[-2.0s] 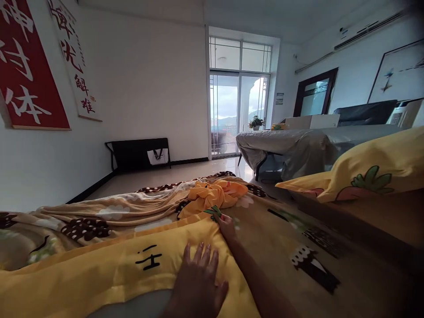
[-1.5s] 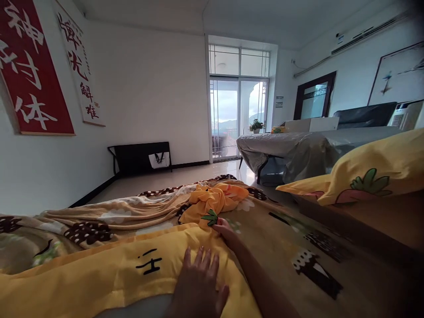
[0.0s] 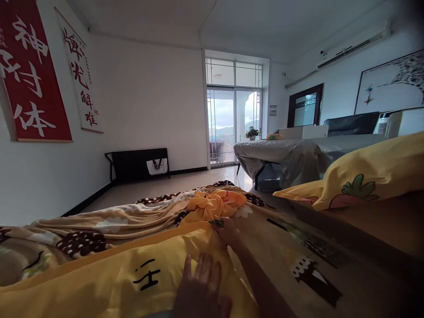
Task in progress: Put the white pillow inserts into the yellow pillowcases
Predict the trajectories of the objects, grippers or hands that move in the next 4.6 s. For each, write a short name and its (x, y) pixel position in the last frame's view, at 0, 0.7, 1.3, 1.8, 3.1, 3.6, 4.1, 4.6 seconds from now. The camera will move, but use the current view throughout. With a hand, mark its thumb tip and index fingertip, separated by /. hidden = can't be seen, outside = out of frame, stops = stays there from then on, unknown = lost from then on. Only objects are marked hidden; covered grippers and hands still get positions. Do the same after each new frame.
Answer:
yellow pillowcase with "Hi" print: (134, 281) (134, 282) (134, 281) (126, 277) (116, 280) (106, 282) (122, 266) (123, 271)
white pillow insert: hidden hidden hidden hidden (131, 315) outside outside outside
left hand: (233, 297)/(220, 263) (232, 297)/(220, 262) (231, 298)/(220, 263) (172, 227)/(177, 229) (211, 270)/(213, 261) (210, 270)/(217, 248) (211, 267)/(217, 260) (202, 244)/(202, 237)
right hand: (212, 224)/(216, 230) (211, 222)/(210, 224) (213, 220)/(217, 226) (183, 302)/(186, 284) (195, 250)/(190, 241) (204, 240)/(198, 240) (209, 242)/(198, 231) (213, 238)/(203, 234)

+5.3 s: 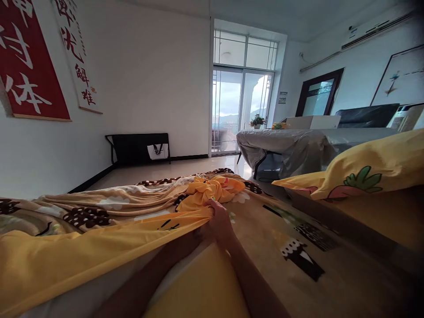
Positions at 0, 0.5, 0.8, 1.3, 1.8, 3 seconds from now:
left hand: (200, 232)/(205, 216) (201, 222)/(200, 213) (204, 235)/(213, 229) (212, 238)/(218, 234) (208, 240)/(212, 233) (201, 230)/(205, 222)
right hand: (211, 218)/(202, 208) (213, 215)/(204, 206) (212, 217)/(203, 214) (211, 221)/(202, 216) (209, 220)/(204, 223) (211, 220)/(204, 219)

